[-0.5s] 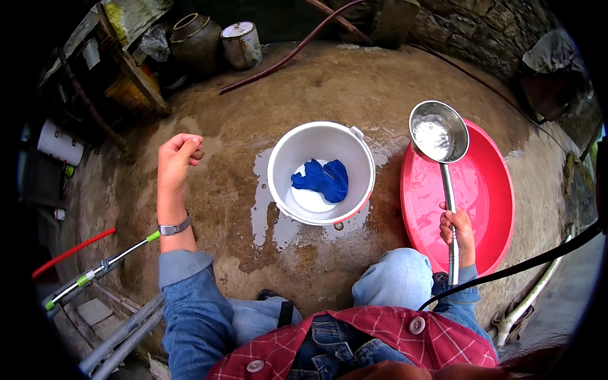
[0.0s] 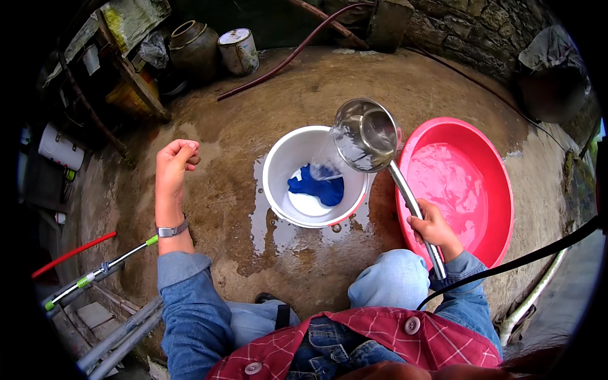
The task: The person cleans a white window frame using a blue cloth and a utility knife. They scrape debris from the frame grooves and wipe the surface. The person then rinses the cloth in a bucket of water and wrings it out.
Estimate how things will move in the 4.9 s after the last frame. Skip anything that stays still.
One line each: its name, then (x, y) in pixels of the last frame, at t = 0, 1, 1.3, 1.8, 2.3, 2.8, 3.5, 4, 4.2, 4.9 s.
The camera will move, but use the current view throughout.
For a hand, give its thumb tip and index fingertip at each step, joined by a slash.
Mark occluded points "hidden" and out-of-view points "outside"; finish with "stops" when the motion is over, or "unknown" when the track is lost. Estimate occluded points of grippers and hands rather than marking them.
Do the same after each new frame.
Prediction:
long-handled steel ladle: (369, 141) (480, 211) (495, 217) (452, 161) (432, 169) (401, 124) (339, 144) (483, 161) (492, 199) (498, 202)
large pink plastic basin: (455, 194) (455, 194) (455, 194) (455, 194) (455, 194) (455, 194) (455, 194) (456, 196) (455, 196) (479, 187)
left hand: (193, 143)/(196, 146) (202, 145)/(205, 148) (210, 144)/(212, 149) (231, 140)/(231, 146) (229, 142)/(230, 148) (319, 202)/(319, 204) (375, 239)/(374, 234) (401, 240)/(402, 242) (402, 235)/(403, 239) (443, 227)/(447, 234)
right hand: (410, 219)/(407, 209) (455, 232)/(456, 237) (464, 227)/(466, 232) (433, 188)/(432, 190) (442, 219)/(434, 217) (434, 211)/(426, 197) (401, 221)/(401, 194) (457, 217)/(466, 211) (472, 231)/(473, 233) (473, 214)/(470, 217)

